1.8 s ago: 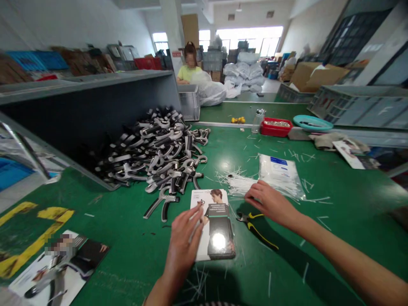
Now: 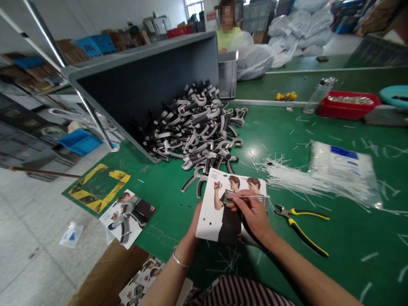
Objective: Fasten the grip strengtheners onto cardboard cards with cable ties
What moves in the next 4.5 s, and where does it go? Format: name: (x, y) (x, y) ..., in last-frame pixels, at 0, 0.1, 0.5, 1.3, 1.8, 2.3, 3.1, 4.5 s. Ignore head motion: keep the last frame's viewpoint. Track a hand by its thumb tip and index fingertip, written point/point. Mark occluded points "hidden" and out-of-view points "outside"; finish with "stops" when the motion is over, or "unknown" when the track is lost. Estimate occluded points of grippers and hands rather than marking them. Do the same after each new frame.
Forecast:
printed cardboard card: (221, 207) (221, 207) (221, 207) (226, 212) (224, 210) (228, 208) (228, 197) (233, 210)
white cable tie: (250, 196) (249, 198) (242, 201) (235, 204) (227, 208) hidden hidden hidden
white cable tie: hidden hidden hidden hidden hidden hidden (297, 201) (236, 180)
right hand: (236, 199)/(233, 198) (235, 200)/(232, 199) (232, 202)/(228, 202) (232, 205)/(229, 206) (225, 212)/(222, 210) (271, 195)/(268, 195) (295, 197)/(299, 203) (227, 186)/(227, 186)

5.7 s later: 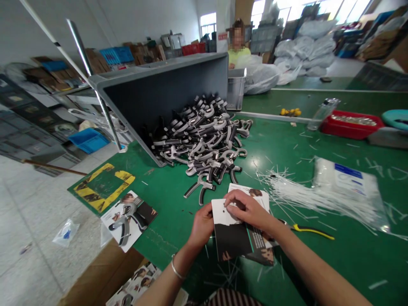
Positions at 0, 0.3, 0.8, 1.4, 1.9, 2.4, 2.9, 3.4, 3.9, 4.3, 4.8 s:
printed cardboard card: (237, 229) (240, 231) (241, 229) (240, 235) (232, 226) (239, 217) (242, 222) (247, 223) (247, 215) stops
gray and black grip strengthener: (229, 171) (229, 171) (229, 171) (229, 171) (229, 171) (234, 169) (269, 179) (244, 211) (243, 218) (243, 211) (243, 210)
white cable tie: (231, 202) (232, 201) (233, 199) (228, 201) (224, 202) (236, 234) (243, 242) (243, 242) hidden hidden hidden
left hand: (226, 215)/(226, 205) (220, 215)/(224, 210) (222, 214)/(227, 207) (227, 221)/(221, 204) (216, 204)/(213, 202) (223, 222)/(216, 218) (226, 211)/(225, 192) (231, 207)/(237, 199) (244, 201)/(246, 201) stops
right hand: (228, 209)/(227, 206) (227, 212)/(227, 208) (231, 203)/(228, 202) (228, 218)/(224, 211) (239, 195)/(237, 196) (236, 169)/(237, 167) (273, 190)/(261, 194) (261, 220)/(254, 212) (246, 223)/(243, 222) (247, 198)/(247, 200) (245, 206)/(244, 211)

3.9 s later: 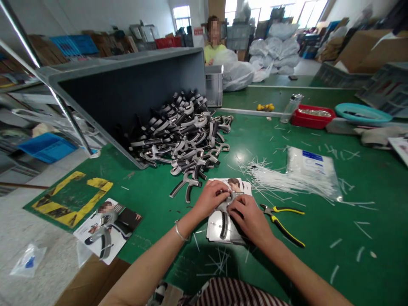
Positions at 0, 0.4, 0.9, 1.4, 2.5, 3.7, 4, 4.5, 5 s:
gray and black grip strengthener: (228, 207) (227, 200) (227, 200) (228, 200) (228, 196) (226, 194) (226, 191) (232, 191) (232, 191)
white cable tie: hidden hidden hidden hidden hidden (219, 217) (220, 209) (230, 204) (232, 204)
left hand: (228, 191)/(230, 191) (227, 188)/(230, 187) (227, 190)/(230, 189) (228, 192)/(230, 192) (229, 215)/(228, 211) (213, 208)/(215, 209) (217, 204)/(218, 204) (225, 204)/(226, 202) (230, 205)/(231, 206)
right hand: (231, 211)/(229, 211) (230, 188)/(230, 189) (229, 196)/(229, 200) (229, 194)/(229, 198) (234, 192)/(231, 187) (226, 215)/(223, 217) (228, 206)/(223, 207) (238, 204)/(238, 205) (238, 203)/(241, 207)

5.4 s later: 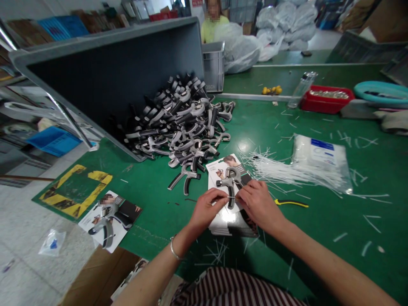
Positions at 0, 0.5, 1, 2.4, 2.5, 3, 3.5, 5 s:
printed cardboard card: (230, 191) (230, 191) (230, 191) (226, 190) (226, 189) (219, 180) (210, 171) (103, 195)
gray and black grip strengthener: (231, 184) (231, 184) (230, 185) (227, 187) (227, 187) (221, 177) (213, 170) (101, 193)
yellow and black cutting pliers: (283, 206) (283, 206) (283, 206) (253, 197) (253, 196) (247, 210) (241, 202) (312, 222)
left hand: (227, 200)/(229, 201) (230, 202)/(230, 204) (230, 205)/(229, 201) (221, 191)/(217, 182) (221, 191)/(217, 182) (215, 182)/(212, 177) (213, 179)/(203, 174) (123, 187)/(120, 184)
right hand: (237, 198)/(241, 201) (234, 200)/(235, 202) (233, 202)/(234, 204) (257, 203)/(249, 184) (255, 202)/(249, 183) (248, 212)/(241, 202) (239, 207)/(239, 191) (273, 191)/(272, 191)

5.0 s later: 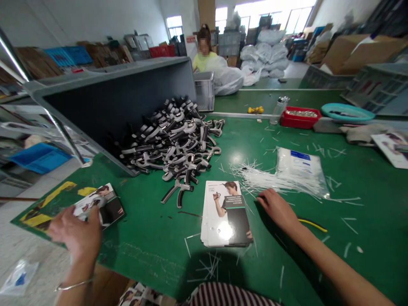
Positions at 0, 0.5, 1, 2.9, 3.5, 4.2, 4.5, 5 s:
printed cardboard card: (226, 212) (215, 203) (209, 207) (204, 211) (201, 200) (206, 206) (205, 208) (209, 210)
white cable tie: hidden (252, 192) (227, 192) (218, 192) (220, 189) (212, 192) (210, 196) (215, 192)
left hand: (118, 200)/(115, 197) (204, 203)/(202, 197) (194, 206)/(192, 211) (200, 204)/(202, 205) (201, 191)/(201, 196) (199, 200)/(200, 193) (197, 220)/(200, 205) (205, 209)/(208, 204)
right hand: (261, 199)/(260, 199) (255, 194)/(256, 198) (226, 196)/(227, 200) (213, 194)/(212, 194) (214, 190)/(211, 189) (205, 198)/(203, 199) (207, 199)/(204, 200) (213, 195)/(211, 195)

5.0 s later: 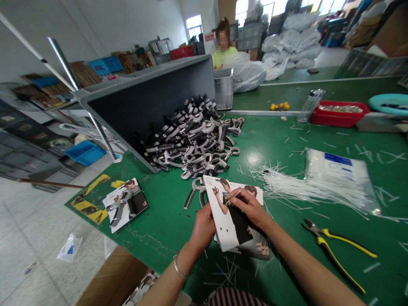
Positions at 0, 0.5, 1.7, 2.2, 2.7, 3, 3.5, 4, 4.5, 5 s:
printed cardboard card: (227, 214) (228, 210) (222, 206) (224, 206) (231, 204) (233, 211) (236, 222) (238, 222) (235, 221) (233, 222)
white cable tie: hidden hidden hidden hidden hidden (291, 170) (241, 187) (237, 187) (227, 185) (224, 193)
left hand: (223, 213)/(226, 208) (224, 220)/(233, 212) (215, 211)/(218, 206) (217, 214)/(213, 204) (216, 204)/(216, 200) (209, 203)/(210, 197) (220, 203)/(224, 197) (219, 194)/(226, 194) (221, 206)/(220, 198) (212, 226)/(218, 225)
right hand: (233, 199)/(230, 199) (237, 201)/(234, 200) (228, 207)/(223, 204) (236, 199)/(235, 200) (289, 196)/(289, 197) (288, 181)/(289, 183) (234, 192)/(237, 193) (231, 196)/(231, 197) (224, 196)/(226, 197) (224, 197)/(224, 198)

